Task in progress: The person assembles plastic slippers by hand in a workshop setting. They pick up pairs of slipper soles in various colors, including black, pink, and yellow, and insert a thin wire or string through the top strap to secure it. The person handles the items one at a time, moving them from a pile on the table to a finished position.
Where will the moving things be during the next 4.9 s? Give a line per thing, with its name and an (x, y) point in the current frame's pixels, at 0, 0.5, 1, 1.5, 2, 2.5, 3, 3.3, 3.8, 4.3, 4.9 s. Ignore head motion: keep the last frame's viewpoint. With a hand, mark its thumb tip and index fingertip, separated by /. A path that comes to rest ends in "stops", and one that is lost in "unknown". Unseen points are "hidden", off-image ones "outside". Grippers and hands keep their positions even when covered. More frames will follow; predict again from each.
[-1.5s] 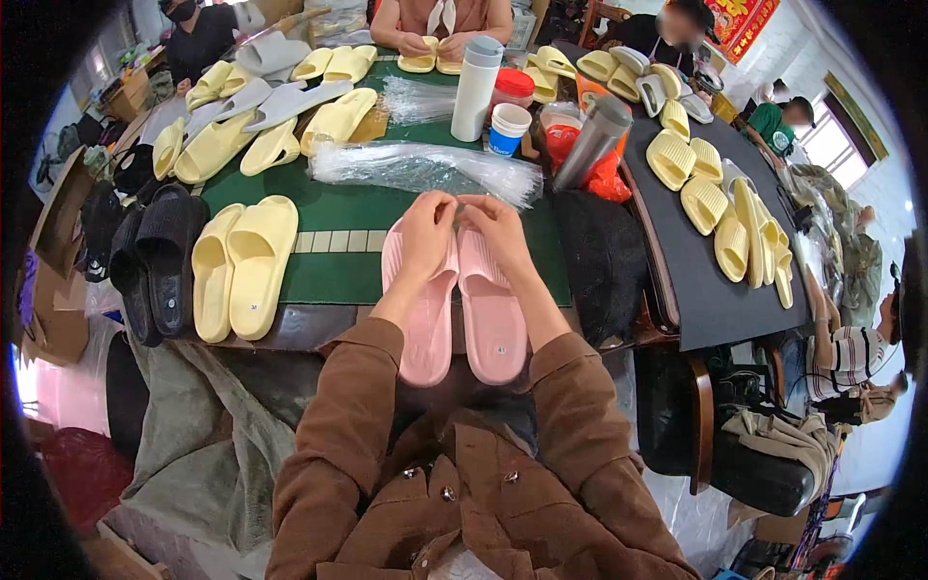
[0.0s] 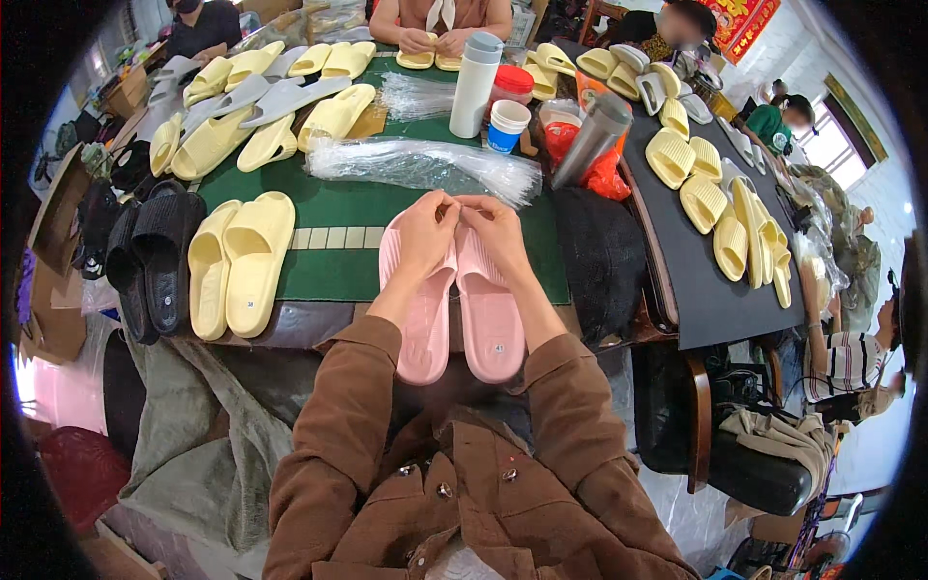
thin clear plastic tie: hidden hidden hidden hidden (519, 198) (527, 190) (530, 185) (600, 227) (622, 264) (631, 267) (634, 265)
left hand: (456, 206)/(454, 205) (459, 209)/(456, 208) (449, 205)/(452, 202) (437, 201)/(439, 197) (431, 201)/(432, 179) (430, 207)/(436, 181) (431, 202)/(437, 161) (429, 206)/(437, 163) (430, 207)/(442, 176) (447, 207)/(456, 178) (438, 210)/(443, 181)
right hand: (466, 208)/(459, 199) (471, 203)/(464, 201) (483, 196)/(478, 197) (524, 185)/(515, 187) (530, 192)/(530, 187) (534, 189)/(528, 186) (553, 193)/(544, 191) (662, 209)/(652, 205) (712, 249)/(720, 237) (702, 224)/(712, 229) (698, 237)/(705, 239)

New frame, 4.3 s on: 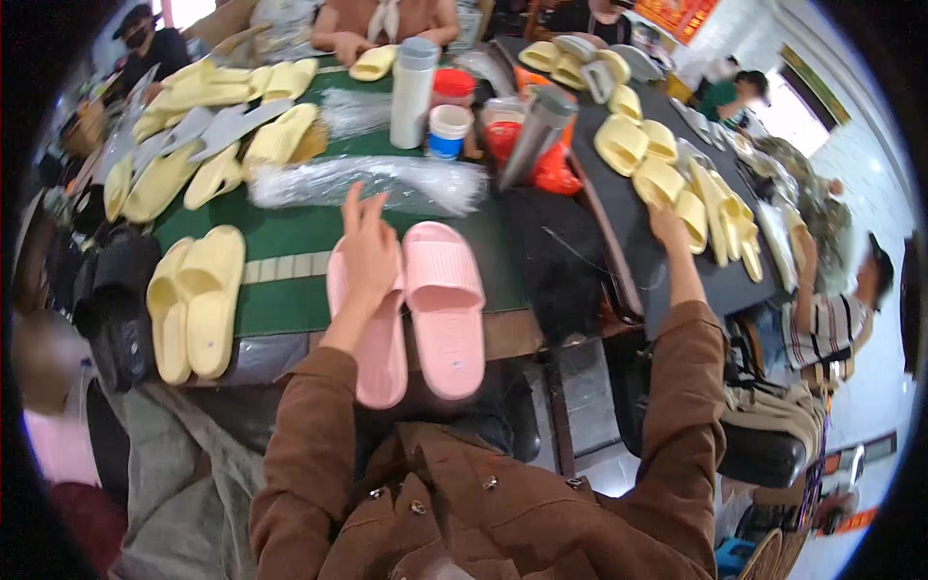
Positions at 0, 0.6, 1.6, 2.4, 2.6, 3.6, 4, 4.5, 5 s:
yellow slipper: (657, 183) (657, 183) (621, 175) (624, 207) (619, 208) (669, 255) (644, 270) stops
yellow slipper with size sticker: (689, 220) (680, 216) (655, 226) (670, 253) (664, 251) (693, 213) (687, 235) (687, 248) (683, 245)
left hand: (382, 226)/(388, 195) (374, 230)/(375, 199) (369, 236)/(375, 205) (369, 230)/(378, 205) (370, 231)/(379, 206) (382, 280)/(400, 255) (394, 294)/(407, 277) (407, 320)/(419, 299) (410, 337)/(412, 300)
right hand: (652, 204)/(663, 207) (648, 218)/(656, 219) (647, 182)/(646, 170) (665, 217)/(659, 209) (658, 215)/(652, 208) (714, 238)/(701, 232) (685, 256)/(678, 246) (655, 256)/(670, 256) (663, 243)/(668, 254)

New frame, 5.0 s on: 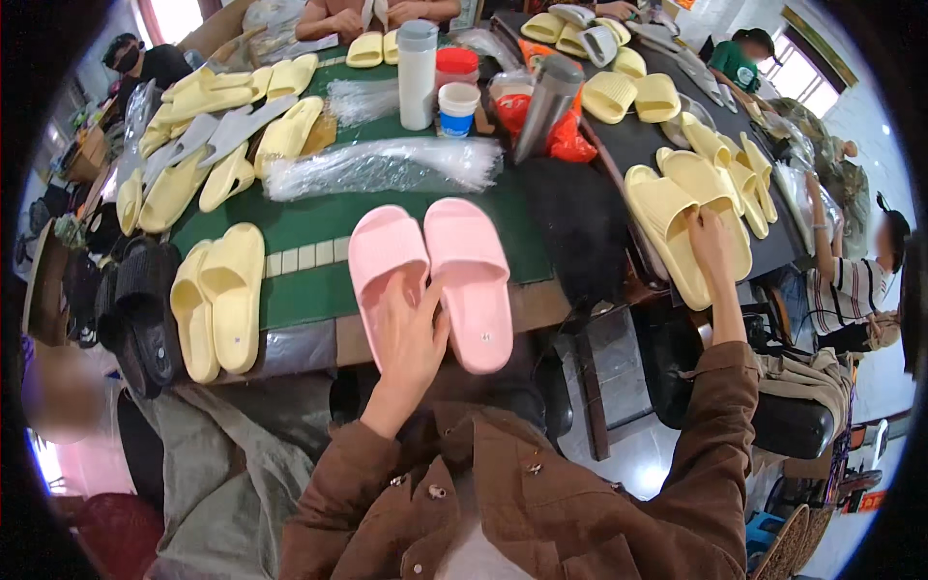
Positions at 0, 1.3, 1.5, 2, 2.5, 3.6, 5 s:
pink slipper: (392, 290) (183, 300) (169, 299) (176, 295) stops
pink slipper with size sticker: (470, 284) (251, 257) (219, 258) (229, 258) (255, 264) stops
yellow slipper: (667, 235) (492, 269) (439, 249) (374, 258) (371, 266) (384, 289) (390, 307)
yellow slipper with size sticker: (710, 210) (515, 256) (470, 282) (441, 252) (461, 285) stops
left hand: (441, 313)/(441, 275) (220, 280)/(209, 266) (194, 272)/(184, 256) (211, 281)/(201, 255) (231, 292)/(202, 267) (413, 281)/(378, 237) (429, 271)/(424, 242)
right hand: (690, 210)/(697, 220) (529, 249)/(510, 246) (474, 237)/(464, 242) (420, 249)/(420, 236) (483, 217)/(465, 216) (511, 228)/(502, 223) (512, 234)/(498, 230)

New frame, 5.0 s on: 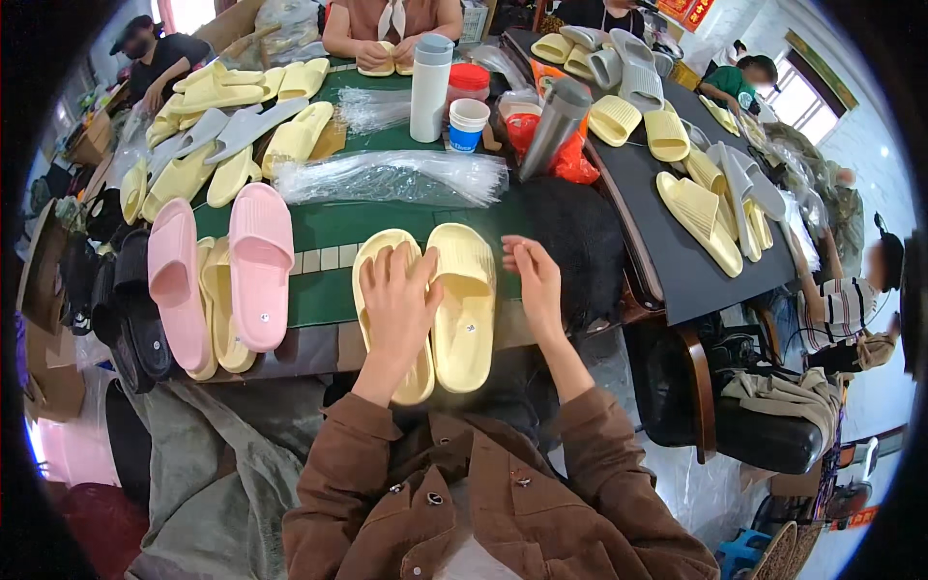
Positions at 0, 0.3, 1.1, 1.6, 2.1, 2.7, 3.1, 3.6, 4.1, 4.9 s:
thin clear plastic tie: hidden hidden (506, 194) (458, 279) (429, 350) (460, 333) (450, 325) (475, 304) (466, 301) (433, 269)
left hand: (436, 282)/(433, 253) (436, 280)/(429, 256) (443, 270)/(447, 246) (441, 285)/(449, 263) (393, 291)/(405, 277) (443, 371)/(455, 368) (422, 355)/(442, 346) (413, 338)/(401, 302) (458, 306)/(419, 285) (452, 294)/(422, 286)
right hand: (518, 251)/(504, 245) (509, 212)/(508, 201) (516, 201)/(508, 193) (494, 270)/(473, 267) (469, 408)/(459, 421) (487, 292)/(466, 296) (471, 310)/(451, 300) (510, 296)/(499, 281) (496, 300)/(486, 292) (462, 296)/(462, 271)

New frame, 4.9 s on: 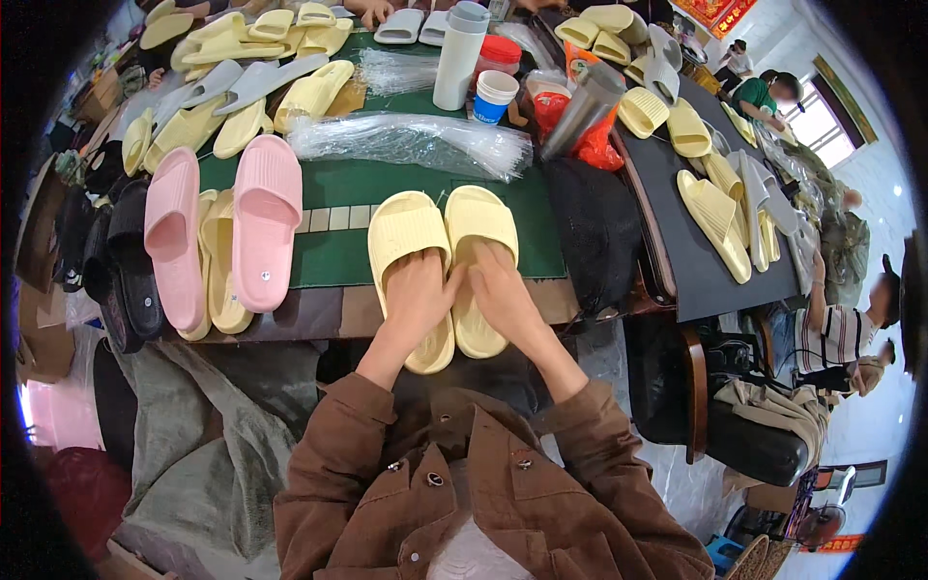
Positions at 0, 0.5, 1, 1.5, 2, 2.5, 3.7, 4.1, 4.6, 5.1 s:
thin clear plastic tie: (447, 239) (438, 218) (434, 206) (437, 202) (437, 202) (443, 203) (437, 185) stops
left hand: (463, 267)/(433, 256) (481, 283)/(437, 252) (463, 256)/(435, 243) (480, 272)/(443, 254) (468, 259)/(439, 257) (466, 263)/(442, 262) (468, 254)/(440, 250) (468, 256)/(436, 234) (469, 260)/(433, 232) (469, 264)/(432, 229)
right hand: (474, 270)/(476, 244) (461, 245)/(454, 251) (459, 245)/(452, 253) (459, 239)/(452, 251) (459, 241)/(454, 253) (487, 229)/(479, 224) (454, 185)/(447, 178) (452, 173)/(442, 171) (443, 175)/(436, 169) (457, 178)/(446, 175)

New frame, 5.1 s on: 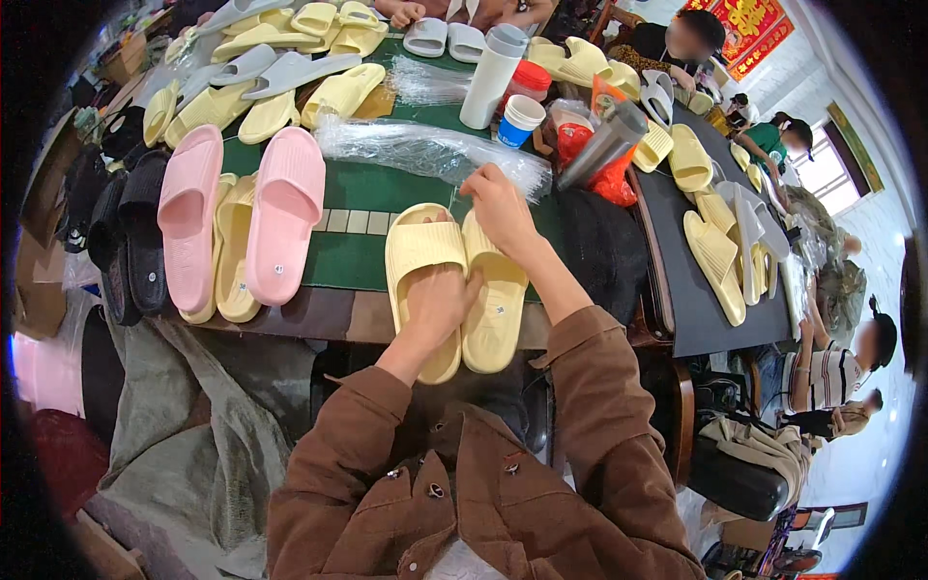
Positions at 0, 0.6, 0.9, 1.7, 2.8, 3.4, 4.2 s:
left hand: (479, 282)/(446, 243) (482, 279)/(447, 242) (478, 286)/(448, 247) (479, 272)/(450, 252) (482, 284)/(451, 272) (461, 199)/(455, 185) (461, 197)/(458, 198)

